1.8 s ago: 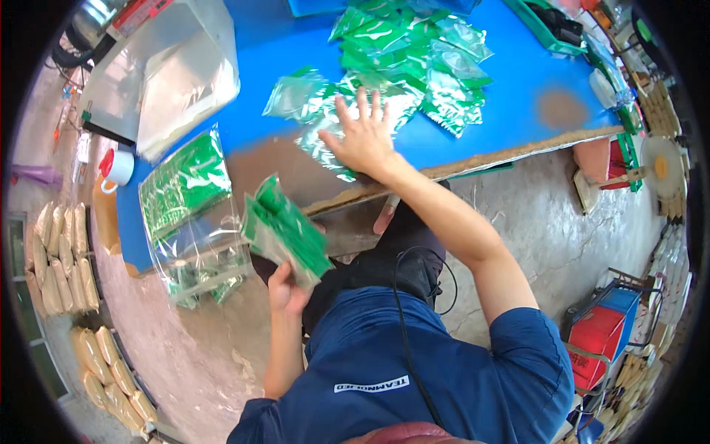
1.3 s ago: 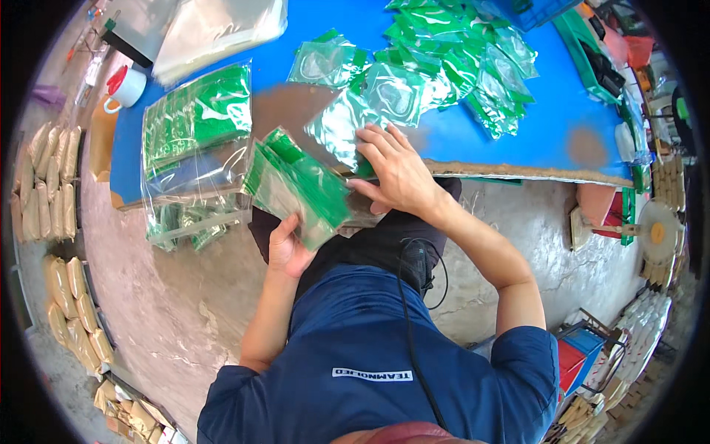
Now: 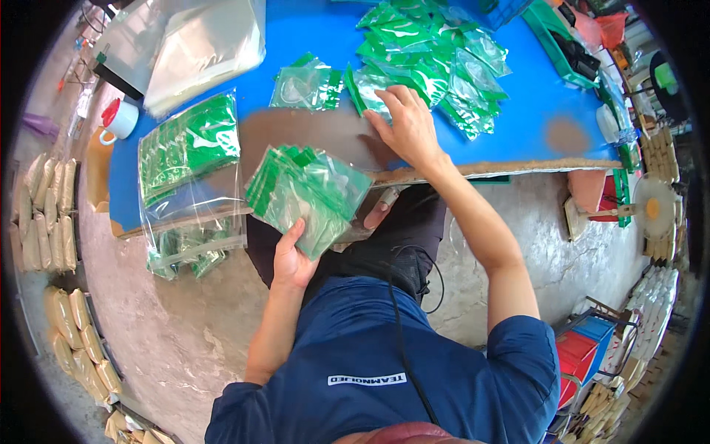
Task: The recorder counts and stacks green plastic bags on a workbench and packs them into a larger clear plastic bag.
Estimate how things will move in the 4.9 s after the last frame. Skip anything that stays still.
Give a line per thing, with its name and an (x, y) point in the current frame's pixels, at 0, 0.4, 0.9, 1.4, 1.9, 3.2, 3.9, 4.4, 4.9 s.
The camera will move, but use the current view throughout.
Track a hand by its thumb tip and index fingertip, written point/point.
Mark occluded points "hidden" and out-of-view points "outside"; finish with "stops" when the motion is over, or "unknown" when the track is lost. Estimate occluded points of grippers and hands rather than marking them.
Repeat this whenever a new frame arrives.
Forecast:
stack of green plastic bags: (305, 198) (301, 214) (292, 199) (290, 207) (263, 217) (286, 217) (287, 214) (286, 201) (287, 206)
small green-topped plastic bag: (306, 85) (306, 85) (306, 85) (306, 85) (306, 85) (323, 124) hidden hidden hidden
left hand: (298, 223)/(304, 202) (296, 245)/(302, 219) (298, 223)/(294, 201) (298, 232)/(294, 208) (276, 246)/(271, 219) (282, 255)/(284, 225) (291, 242)/(283, 217) (295, 228)/(289, 204) (278, 246)/(285, 211)
right hand: (367, 126)/(375, 102) (335, 158)/(338, 130) (374, 142)/(361, 135) (309, 141)/(307, 153) (292, 164)/(300, 175) (351, 126)/(337, 120) (373, 49)/(387, 28) (371, 66)/(373, 63) (341, 161)/(326, 157)

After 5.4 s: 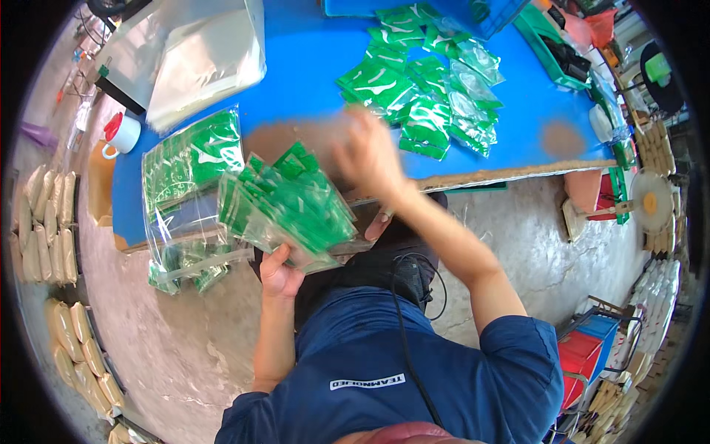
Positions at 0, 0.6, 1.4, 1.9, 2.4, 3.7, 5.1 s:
stack of green plastic bags: (288, 209) (291, 208) (286, 218) (274, 206) (244, 216) (300, 150) (326, 145)
left hand: (283, 250)/(283, 220) (284, 248)/(290, 221) (285, 250)/(289, 227) (263, 247)/(276, 220) (225, 260)/(236, 225) (321, 189)/(250, 129) (338, 185)/(314, 137)
right hand: (337, 142)/(346, 113) (331, 145)/(335, 159) (335, 103)/(345, 90) (319, 163)/(321, 165) (314, 208)/(306, 184) (330, 185)/(335, 129) (340, 186)/(340, 133)

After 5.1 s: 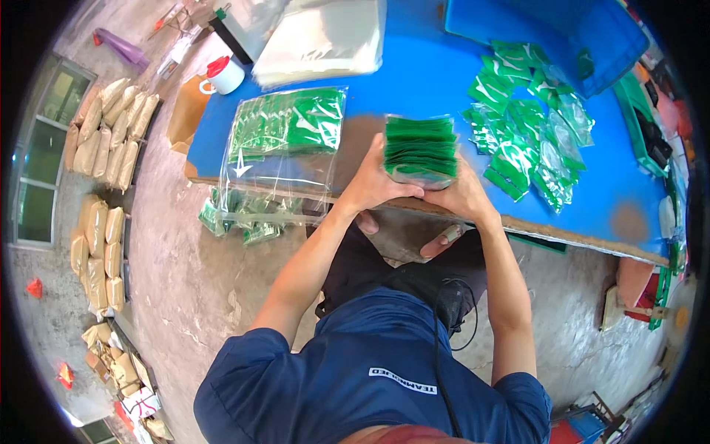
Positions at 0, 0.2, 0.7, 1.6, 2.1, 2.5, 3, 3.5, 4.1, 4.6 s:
stack of green plastic bags: (419, 151) (407, 149) (411, 165) (431, 136) (419, 155) (409, 165) (417, 213) (393, 234) (382, 242) (326, 233)
large clear zip bag of green bags: (284, 142) (284, 142) (284, 142) (284, 142) (284, 142) (284, 142) (284, 142) (276, 148) (280, 149) (303, 136)
left hand: (419, 191)/(411, 140) (413, 197)/(413, 152) (392, 147)/(400, 144) (428, 177)/(416, 147) (410, 184)/(395, 123) (413, 192)/(406, 144) (388, 200)/(378, 164) (257, 207)/(250, 182) (241, 196)/(253, 181) (284, 168)/(286, 157)
right hand: (420, 193)/(434, 144) (410, 203)/(434, 158) (413, 204)/(428, 156) (427, 163)/(425, 140) (425, 177)/(445, 136) (420, 197)/(411, 129) (414, 235)/(418, 186) (414, 211)/(396, 208) (391, 228)/(381, 209) (322, 225)/(324, 203)

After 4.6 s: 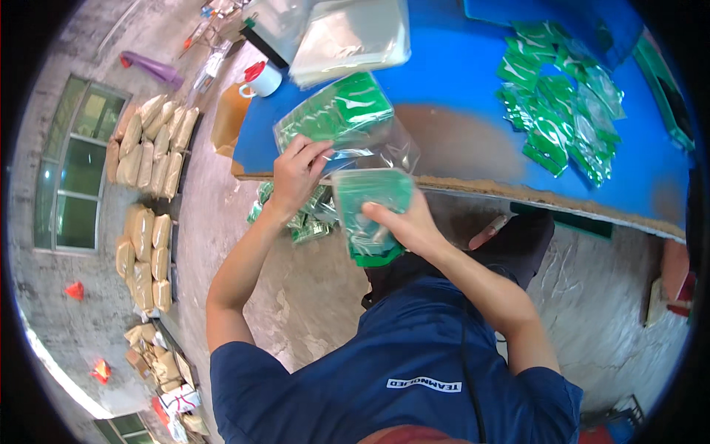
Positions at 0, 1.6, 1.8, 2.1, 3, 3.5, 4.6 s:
stack of green plastic bags: (372, 213) (368, 128) (369, 117) (366, 121) hidden hidden hidden
large clear zip bag of green bags: (346, 124) (367, 142) (369, 136) (365, 141) (384, 148) (386, 145) (391, 141)
left hand: (329, 155)/(330, 144) (348, 92)/(345, 83) (328, 111)/(341, 103) (340, 116)/(347, 103) (376, 103)/(382, 93) (374, 102)/(382, 92) (386, 149)/(396, 109)
right hand: (368, 205)/(370, 185) (389, 101)/(373, 104) (383, 84)/(356, 98) (387, 87)/(348, 101) (429, 107)/(435, 129) (431, 97)/(436, 115) (566, 137)/(588, 104)

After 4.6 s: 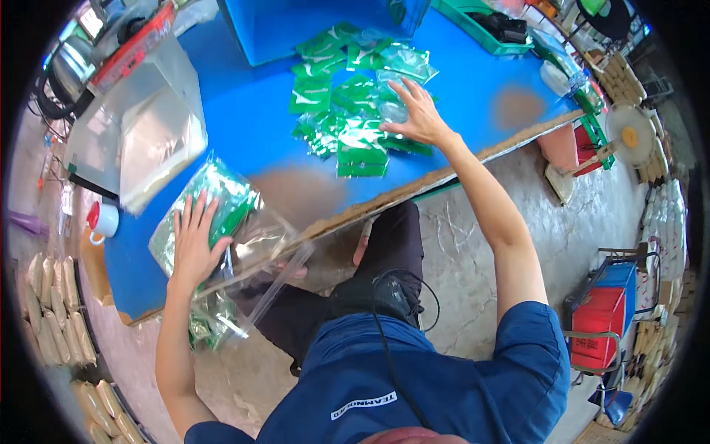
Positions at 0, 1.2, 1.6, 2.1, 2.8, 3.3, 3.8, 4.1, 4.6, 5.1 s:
large clear zip bag of green bags: (222, 233) (178, 248) stops
stack of green plastic bags: hidden hidden (279, 244) (277, 260) (286, 245) (338, 280) (288, 264) (281, 255) (282, 263) (267, 262)
loose pile of green plastic bags: (357, 113) (279, 156) (260, 150) stops
left hand: (222, 241)/(212, 201) (290, 258)/(297, 252) (287, 259)/(291, 251) (295, 270)/(291, 257) (296, 264)/(294, 251) (311, 277)/(306, 265) (297, 284)/(302, 258) (289, 276)/(283, 257) (289, 281)/(287, 263) (281, 283)/(276, 263)
right hand: (377, 128)/(387, 83) (302, 174)/(306, 152) (322, 224)/(311, 198) (289, 218)/(280, 192) (314, 195)/(308, 164) (340, 249)/(325, 234) (354, 211)/(354, 203) (305, 185)/(297, 172) (281, 188)/(266, 169) (273, 178)/(258, 148)

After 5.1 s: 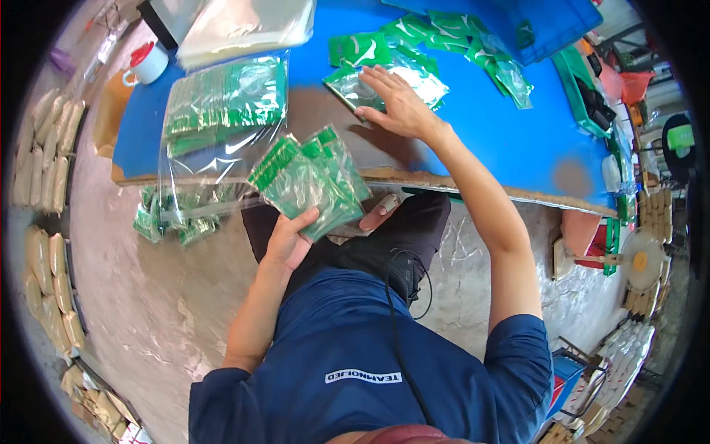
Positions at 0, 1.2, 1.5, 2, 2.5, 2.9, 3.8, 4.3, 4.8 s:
stack of green plastic bags: (308, 183) (301, 204) (310, 188) (326, 184) (321, 186) (319, 184) (294, 213) (318, 193) (330, 184)
left hand: (314, 211)/(314, 188) (305, 235)/(309, 205) (309, 222)/(319, 193) (332, 213)/(327, 183) (321, 211)/(320, 189) (318, 211)/(321, 191) (293, 248)/(300, 211) (310, 225)/(313, 197) (325, 207)/(326, 185)
right hand: (360, 108)/(362, 74) (390, 194)/(381, 161) (393, 176)/(402, 150) (384, 148)/(377, 153) (384, 149)/(383, 133) (384, 138)/(389, 116) (350, 190)/(353, 159) (390, 65)/(395, 47) (420, 71)/(428, 71)

